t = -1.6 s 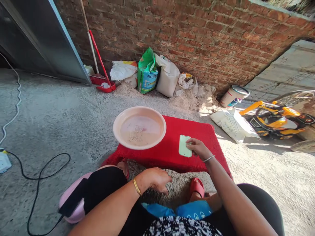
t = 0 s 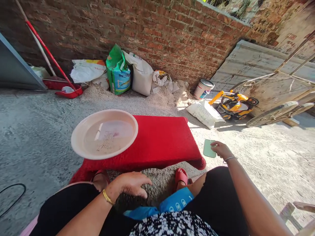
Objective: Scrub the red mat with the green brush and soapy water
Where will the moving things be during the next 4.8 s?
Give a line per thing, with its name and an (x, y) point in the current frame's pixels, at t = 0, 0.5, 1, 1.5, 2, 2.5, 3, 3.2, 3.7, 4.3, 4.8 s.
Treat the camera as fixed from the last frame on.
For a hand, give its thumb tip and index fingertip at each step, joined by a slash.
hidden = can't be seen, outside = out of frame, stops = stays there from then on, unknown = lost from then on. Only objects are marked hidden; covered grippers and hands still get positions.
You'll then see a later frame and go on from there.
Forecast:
light green scrub brush: (210, 148) (168, 138) (207, 141) (174, 159) (167, 164) (137, 152) (135, 150) (144, 151) (139, 145) (148, 133) (161, 123)
left hand: (146, 197)/(152, 186) (145, 162)/(146, 151) (149, 162)/(148, 152) (173, 166)/(168, 160) (166, 167)/(163, 163) (135, 155)/(134, 160) (140, 156)/(132, 147) (149, 157)/(142, 149) (144, 148)/(136, 142) (153, 138)/(145, 133) (165, 128)/(159, 124)
right hand: (211, 148)/(211, 145) (169, 137)/(169, 135) (208, 141)/(208, 140) (178, 159)/(175, 159) (171, 167)/(168, 165) (175, 165)/(172, 164) (176, 169)/(173, 171) (177, 175)/(174, 178) (182, 181)/(179, 184) (183, 189)/(180, 191) (180, 188)/(176, 191)

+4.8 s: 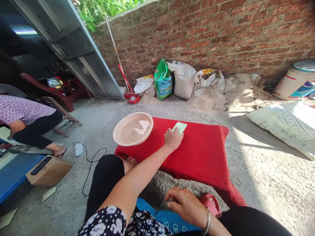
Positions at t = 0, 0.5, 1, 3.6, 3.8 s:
light green scrub brush: (179, 128) (175, 120) (240, 144) (183, 167) (138, 158)
left hand: (183, 135)/(178, 129) (179, 123)/(174, 122) (244, 150)/(236, 142) (182, 179)/(180, 165) (139, 165)/(136, 156)
right hand: (171, 204)/(166, 204) (171, 207)/(168, 204) (172, 214)/(171, 208) (173, 223)/(171, 216) (174, 223)/(171, 213)

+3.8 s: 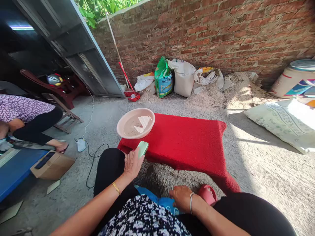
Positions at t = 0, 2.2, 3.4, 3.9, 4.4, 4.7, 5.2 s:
light green scrub brush: (141, 150) (206, 155) (186, 140) (240, 187) (166, 183) (162, 182) (144, 171)
left hand: (142, 156)/(139, 148) (210, 167)/(205, 155) (188, 147)/(184, 139) (238, 196)/(231, 179) (161, 189)/(166, 183) (154, 189)/(157, 182) (134, 169)/(136, 165)

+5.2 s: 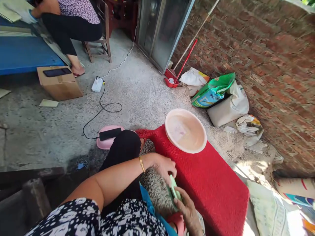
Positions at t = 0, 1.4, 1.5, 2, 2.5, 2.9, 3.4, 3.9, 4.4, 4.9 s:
light green scrub brush: (174, 189) (186, 170) (201, 186) (181, 162) outside (193, 165) (250, 235) (232, 208) (221, 191) outside
left hand: (172, 185)/(172, 179) (187, 136)/(188, 137) (188, 137)/(189, 138) (187, 135)/(187, 134) (191, 143)/(192, 143) (200, 179)/(202, 176) (178, 175)/(193, 171) stops
right hand: (175, 198)/(174, 187) (182, 176)/(187, 171) (196, 189)/(201, 186) (178, 168)/(182, 163) outside (191, 174)/(194, 171) (241, 228)/(246, 233) (227, 210)/(231, 209) (218, 196)/(222, 192) (252, 235)/outside

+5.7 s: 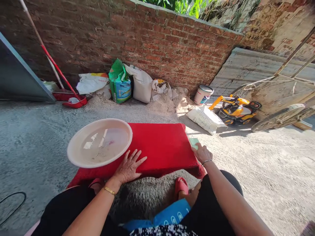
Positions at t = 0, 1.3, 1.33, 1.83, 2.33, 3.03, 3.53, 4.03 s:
light green scrub brush: (194, 144) (170, 141) (164, 142) (192, 142) (174, 135) (145, 121) (168, 125) (191, 128)
right hand: (192, 147)/(195, 145) (168, 147)/(171, 143) (163, 147)/(166, 142) (189, 146)/(194, 144) (172, 139)/(175, 139) (144, 125)/(147, 122) unknown

